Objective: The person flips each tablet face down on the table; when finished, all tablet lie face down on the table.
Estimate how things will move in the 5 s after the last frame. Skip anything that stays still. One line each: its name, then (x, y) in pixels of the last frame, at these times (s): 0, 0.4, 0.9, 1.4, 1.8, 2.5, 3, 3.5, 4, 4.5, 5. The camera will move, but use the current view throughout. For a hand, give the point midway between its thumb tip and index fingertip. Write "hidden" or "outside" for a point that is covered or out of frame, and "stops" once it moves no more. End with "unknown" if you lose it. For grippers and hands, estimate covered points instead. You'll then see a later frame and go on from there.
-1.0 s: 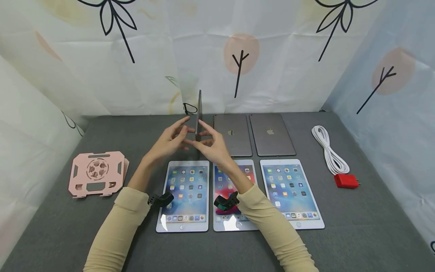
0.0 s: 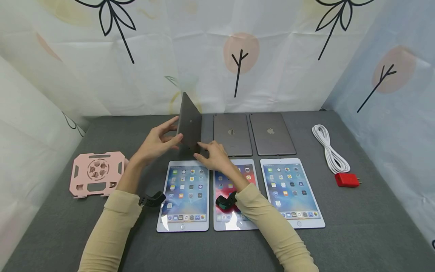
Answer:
gray tablet: (190, 125) (185, 127) (184, 128) (192, 129) (192, 133) stops
left hand: (178, 126) (169, 130) (163, 134) (171, 137) (175, 142) (175, 146) (175, 147) (175, 148) (191, 150) (225, 158) (254, 164)
right hand: (194, 149) (195, 148) (200, 143) (207, 145) (205, 150) (205, 150) (204, 150) (205, 154) (235, 165) (278, 170) (300, 176)

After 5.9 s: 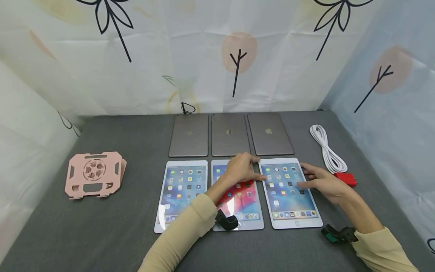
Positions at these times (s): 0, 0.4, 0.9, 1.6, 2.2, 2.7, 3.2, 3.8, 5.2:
gold tablet with white front: (290, 191) (293, 189) (294, 184) (294, 183) (290, 182) (284, 184) (271, 184) (268, 190) (285, 187)
left hand: (263, 168) (263, 169) (265, 167) (272, 166) (274, 162) (275, 150) (263, 152) (252, 161) (262, 166)
right hand: (298, 174) (305, 167) (301, 160) (297, 157) (290, 156) (281, 162) (269, 171) (273, 169) (292, 162)

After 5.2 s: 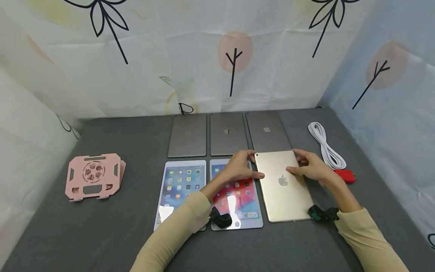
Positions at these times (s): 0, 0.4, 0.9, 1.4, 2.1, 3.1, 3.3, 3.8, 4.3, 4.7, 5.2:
left hand: (260, 165) (263, 167) (263, 167) (263, 168) (263, 168) (218, 167) (213, 168) stops
right hand: (290, 159) (292, 162) (290, 163) (291, 163) (289, 163) (248, 163) (246, 164) (247, 167) (247, 165) (248, 160) (248, 154)

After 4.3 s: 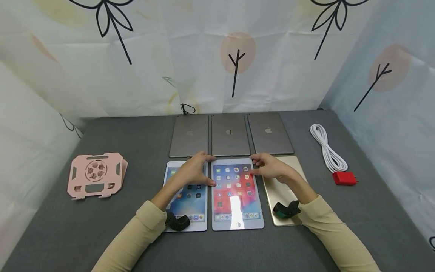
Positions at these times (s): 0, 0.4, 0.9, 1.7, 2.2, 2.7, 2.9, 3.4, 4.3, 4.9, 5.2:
gold tablet with white front: (235, 193) (236, 191) (235, 189) (243, 186) (252, 186) (256, 186) (255, 186) (254, 186) (238, 188) (231, 191) (233, 192)
left hand: (216, 172) (216, 172) (216, 171) (228, 172) (238, 172) (246, 172) (246, 171) (247, 156) (227, 156) (215, 163) (215, 167)
right hand: (248, 166) (249, 161) (249, 155) (252, 148) (255, 146) (254, 145) (253, 145) (251, 145) (238, 167) (242, 168) (244, 166)

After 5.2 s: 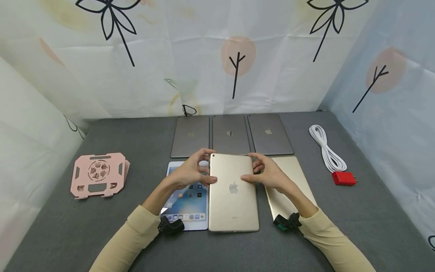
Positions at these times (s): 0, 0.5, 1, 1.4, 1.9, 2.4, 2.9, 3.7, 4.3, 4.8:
left hand: (215, 167) (218, 170) (218, 172) (219, 171) (218, 170) (208, 170) (178, 171) (169, 174) (169, 174) (173, 175)
right hand: (245, 166) (247, 167) (245, 170) (246, 169) (245, 169) (230, 169) (214, 168) (204, 175) (204, 163) (207, 159)

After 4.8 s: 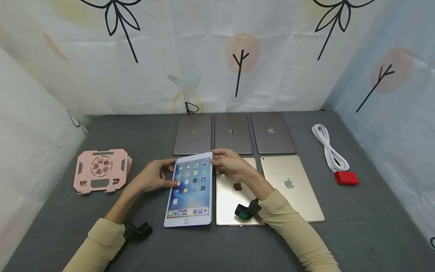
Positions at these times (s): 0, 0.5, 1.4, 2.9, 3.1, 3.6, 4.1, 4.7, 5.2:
gold tablet with white front: (190, 189) (196, 188) (205, 184) (190, 186) (184, 187) (183, 185) (186, 187) stops
left hand: (175, 172) (186, 175) (202, 175) (182, 153) (175, 154) (168, 158) (170, 164) stops
right hand: (210, 156) (211, 151) (206, 145) (197, 165) (196, 167) (200, 163) (202, 163) (202, 166) (202, 167)

